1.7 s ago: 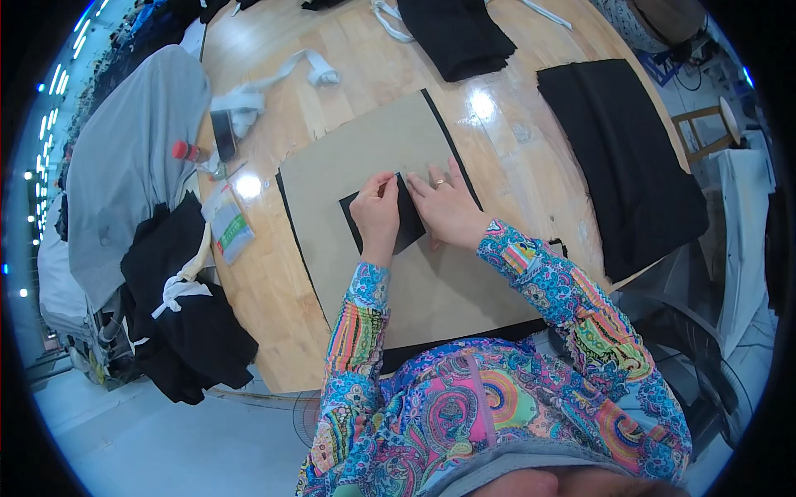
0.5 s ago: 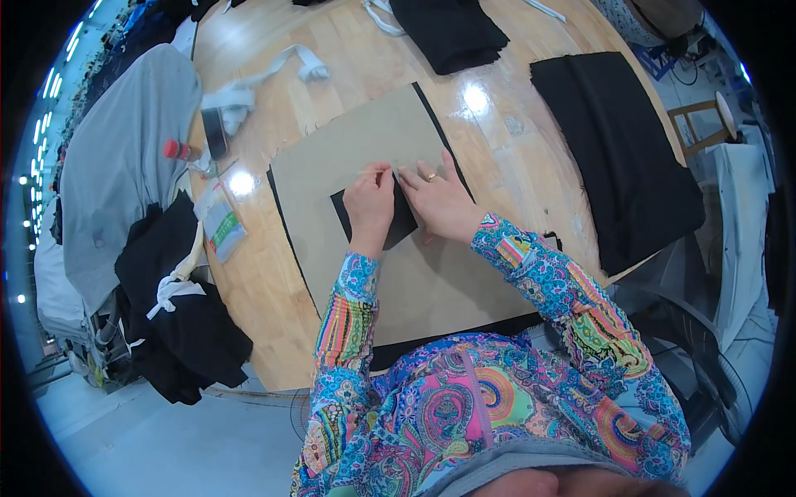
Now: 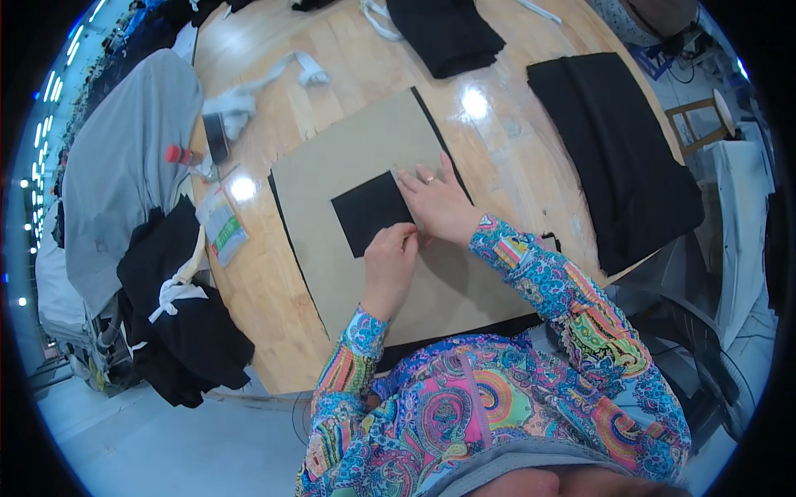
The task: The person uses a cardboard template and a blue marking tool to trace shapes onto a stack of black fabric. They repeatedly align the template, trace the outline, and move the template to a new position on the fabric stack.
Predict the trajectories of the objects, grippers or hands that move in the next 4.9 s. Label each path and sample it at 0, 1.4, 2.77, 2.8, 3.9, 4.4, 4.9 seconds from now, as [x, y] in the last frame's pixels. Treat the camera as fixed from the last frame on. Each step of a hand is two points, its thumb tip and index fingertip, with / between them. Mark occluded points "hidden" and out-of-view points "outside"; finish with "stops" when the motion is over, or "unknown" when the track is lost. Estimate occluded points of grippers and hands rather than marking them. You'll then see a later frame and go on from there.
cardboard template with pocket cutout: [388, 224] [388, 224] [400, 226] [400, 228] [218, 262] stops
thin blue marking pen: [412, 232] [321, 297] [300, 282] [301, 285] [222, 364] [463, 272] [482, 276]
black fabric panel: [377, 216] [377, 216] [377, 216] [377, 216] [377, 216] [381, 234] [384, 235]
left hand: [410, 235]/[408, 230] [325, 280]/[325, 270] [320, 276]/[310, 276] [320, 276]/[309, 277] [228, 345]/[225, 351] [472, 303]/[468, 293] [484, 304]/[483, 299]
right hand: [426, 237]/[402, 181] [580, 177]/[576, 153] [470, 248]/[477, 220] [469, 248]/[477, 220] [456, 267]/[452, 244] [508, 232]/[509, 221] [508, 232]/[506, 226]

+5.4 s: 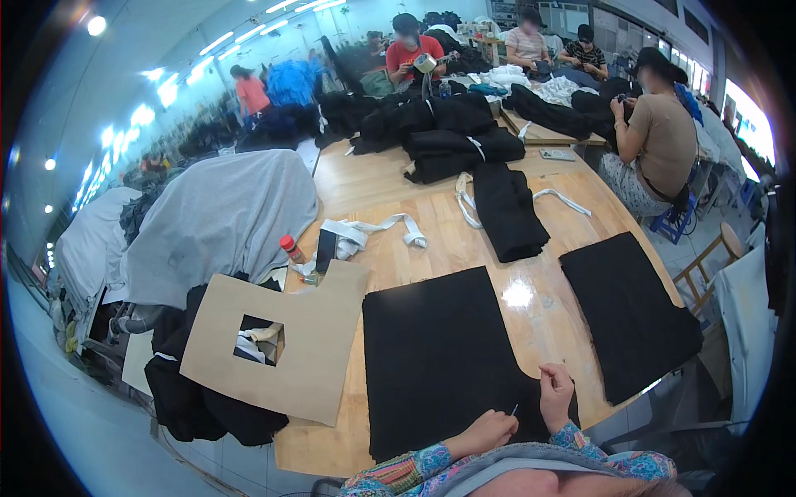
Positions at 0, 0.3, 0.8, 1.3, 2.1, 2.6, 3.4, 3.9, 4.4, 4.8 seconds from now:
thin blue marking pen: [512, 414] [451, 374] [428, 402] [348, 394] [390, 369] [456, 240] [594, 344] [599, 381] [531, 414] [541, 423]
black fabric panel: [444, 367] [449, 359] [447, 364] [537, 375] [679, 337] [554, 332] [636, 312] [633, 314] [619, 312] [619, 312]
left hand: [510, 435]/[510, 431] [470, 390]/[467, 389] [456, 426]/[446, 416] [391, 410]/[370, 415] [398, 398]/[384, 390] [476, 231]/[475, 227] [594, 361]/[599, 356] [593, 394]/[599, 388] [529, 438]/[532, 427] [542, 431]/[545, 426]
right hand: [545, 374]/[544, 370] [527, 395]/[524, 391] [478, 389]/[472, 385] [613, 383]/[617, 343] [690, 347]/[703, 341] [664, 249]/[658, 243] [694, 307]/[689, 301] [695, 342]/[694, 337] [627, 294]/[626, 283] [498, 287]/[501, 283]

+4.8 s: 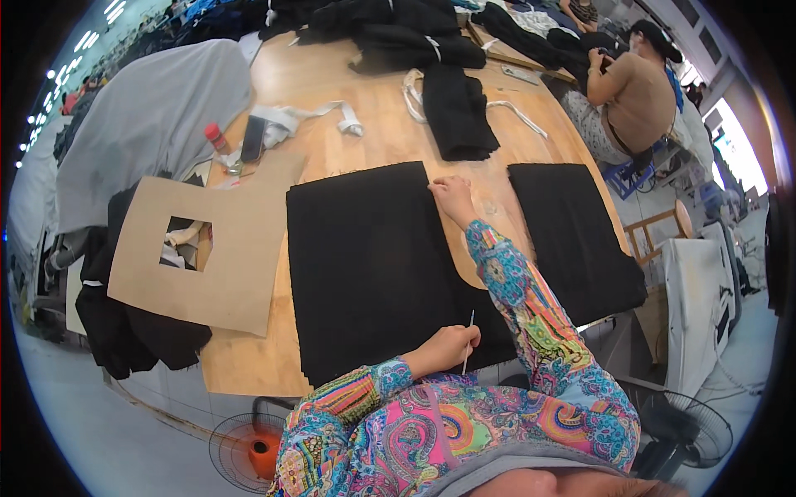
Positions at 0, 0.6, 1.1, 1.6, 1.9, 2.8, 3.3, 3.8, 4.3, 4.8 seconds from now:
cardboard template with pocket cutout: [214, 250] [214, 250] [214, 250] [214, 250] [208, 257] [138, 274] [384, 263] [396, 276] [386, 275] [393, 277]
thin blue marking pen: [469, 339] [467, 337] [480, 348] [230, 342] [197, 339] [126, 402] [284, 309] [310, 294] stops
left hand: [469, 348]/[473, 343] [475, 354]/[479, 342] [482, 361]/[486, 349] [241, 327]/[230, 326] [204, 318]/[196, 329] [146, 373]/[151, 388] [299, 299]/[286, 303] [330, 292]/[316, 290] stops
right hand: [429, 188]/[433, 185] [422, 176]/[428, 175] [437, 177]/[442, 170] [428, 362]/[420, 327] [376, 374]/[363, 333] [443, 228]/[435, 215] [499, 145]/[504, 118] [329, 213]/[325, 186] unknown

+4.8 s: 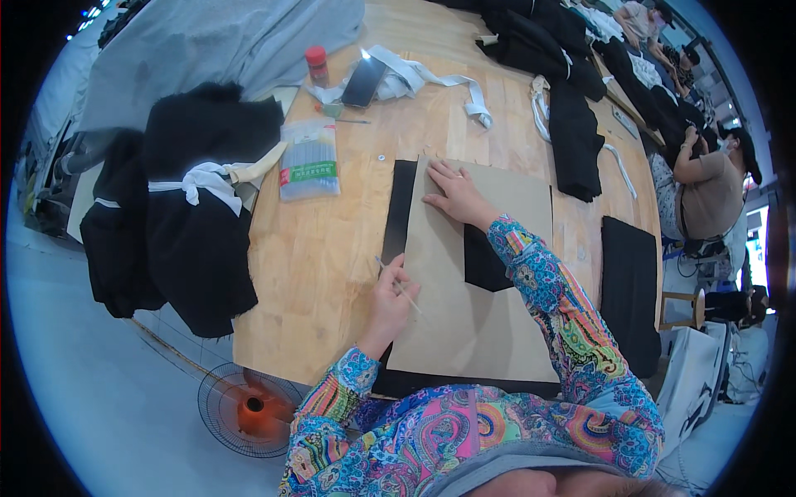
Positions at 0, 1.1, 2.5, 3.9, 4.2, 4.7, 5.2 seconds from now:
thin blue marking pen: [399, 286] [375, 350] [432, 266] [497, 226] stops
left hand: [417, 286]/[408, 282] [389, 347]/[380, 348] [433, 283]/[432, 275] [500, 223]/[497, 220] stops

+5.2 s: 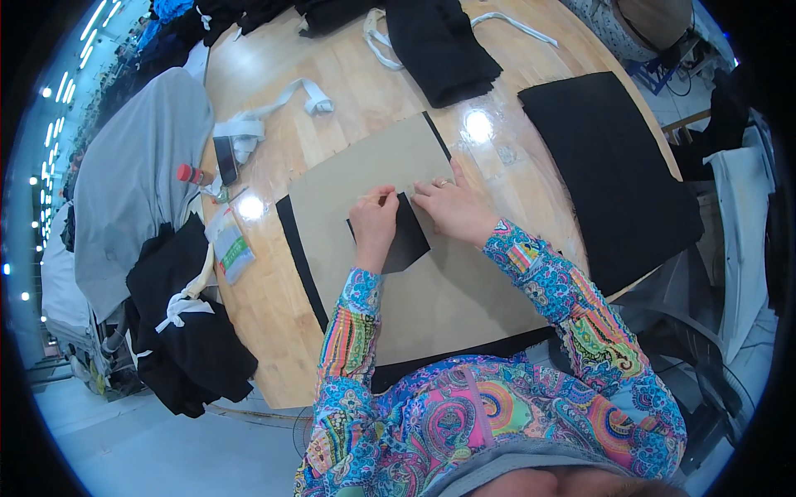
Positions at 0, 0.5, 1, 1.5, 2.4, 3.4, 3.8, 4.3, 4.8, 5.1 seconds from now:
thin blue marking pen: [388, 194] [334, 225] [337, 224] [337, 224] [342, 234] [386, 276] [390, 273] [358, 280] [406, 261] [418, 254]
left hand: [390, 193]/[389, 191] [338, 220]/[337, 217] [341, 218]/[340, 215] [342, 219]/[340, 217] [346, 230]/[343, 227] [389, 274]/[389, 270] [397, 271]/[396, 267] [364, 276]/[364, 272] [410, 260]/[410, 255] [423, 252]/[422, 247]
right hand: [434, 207]/[422, 202] [441, 219]/[419, 199] [444, 225]/[421, 199] [444, 226]/[420, 198] [444, 226]/[420, 197] [444, 225]/[422, 198] [443, 226]/[421, 199] [444, 224]/[421, 198] [443, 224]/[421, 197] [442, 218]/[421, 197]

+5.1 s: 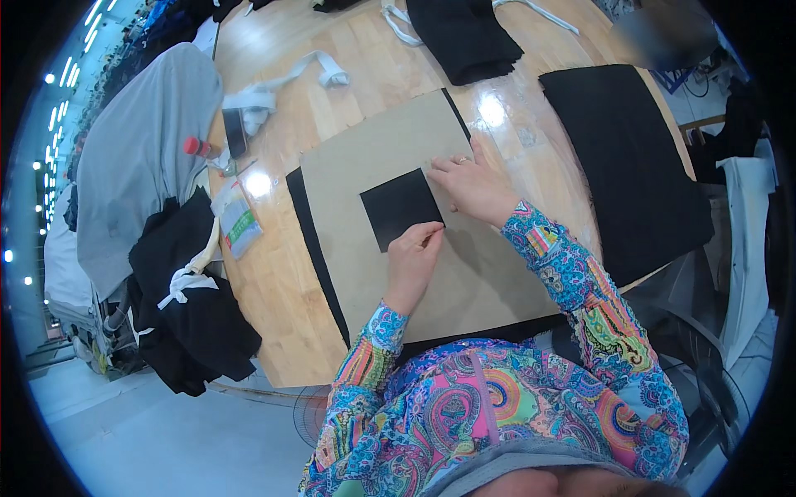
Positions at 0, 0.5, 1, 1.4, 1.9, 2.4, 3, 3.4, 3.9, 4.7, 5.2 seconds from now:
cardboard template with pocket cutout: [417, 239] [417, 239] [417, 239] [417, 239] [417, 239] [417, 239] [417, 239] [419, 241] [422, 233] [226, 281] [226, 281]
thin blue marking pen: [433, 232] [418, 243] [406, 252] [404, 230] [407, 174] [415, 183] [431, 231] [335, 283] [314, 287] [212, 378] [381, 336]
left hand: [438, 231]/[437, 226] [424, 242]/[423, 238] [411, 251]/[409, 246] [410, 225]/[408, 219] [413, 169]/[410, 167] [420, 181]/[417, 177] [431, 230]/[429, 225] [343, 267]/[333, 263] [331, 264]/[319, 269] [219, 364]/[213, 364] [391, 336]/[389, 332]
right hand: [458, 197]/[438, 175] [457, 197]/[438, 176] [457, 203]/[437, 176] [457, 200]/[437, 176] [458, 201]/[437, 175] [450, 184]/[439, 180] [455, 196]/[435, 175] [459, 202]/[433, 171] [462, 201]/[439, 164] [478, 325]/[477, 301] [473, 328]/[472, 302]

